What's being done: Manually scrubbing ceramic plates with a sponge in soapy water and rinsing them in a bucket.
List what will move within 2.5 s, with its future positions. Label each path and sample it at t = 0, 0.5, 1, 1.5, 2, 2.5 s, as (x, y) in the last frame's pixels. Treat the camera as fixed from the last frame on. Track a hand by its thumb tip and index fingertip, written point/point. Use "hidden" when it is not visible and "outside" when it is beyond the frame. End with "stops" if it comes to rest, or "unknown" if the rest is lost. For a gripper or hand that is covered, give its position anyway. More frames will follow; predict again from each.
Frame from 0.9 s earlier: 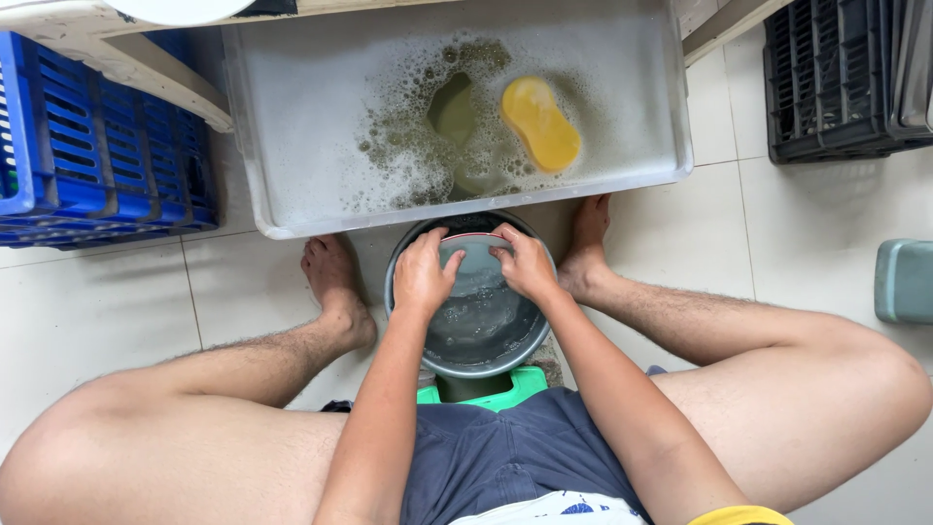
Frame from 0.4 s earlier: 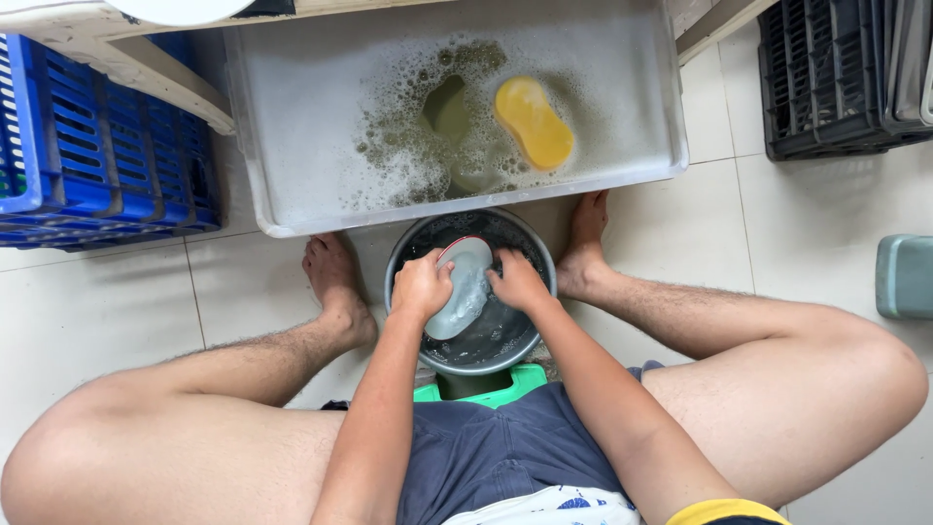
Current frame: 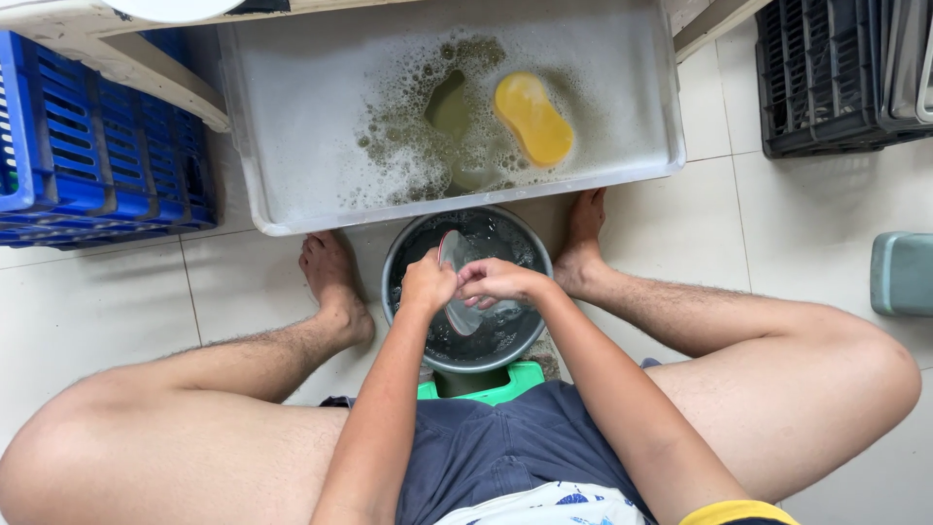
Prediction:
small pale ceramic plate with red rim: (458, 283) (454, 285) (477, 257) (483, 257) (463, 280) (471, 251)
left hand: (447, 266)/(444, 258) (434, 267)/(414, 265) (459, 271)/(457, 271) (483, 288)/(479, 283) (452, 274)/(446, 247) (451, 267)/(427, 223)
right hand: (459, 298)/(460, 291) (461, 299)/(454, 290) (486, 265)/(500, 246) (472, 253)/(495, 240) (487, 282)/(496, 274) (505, 248)/(505, 241)

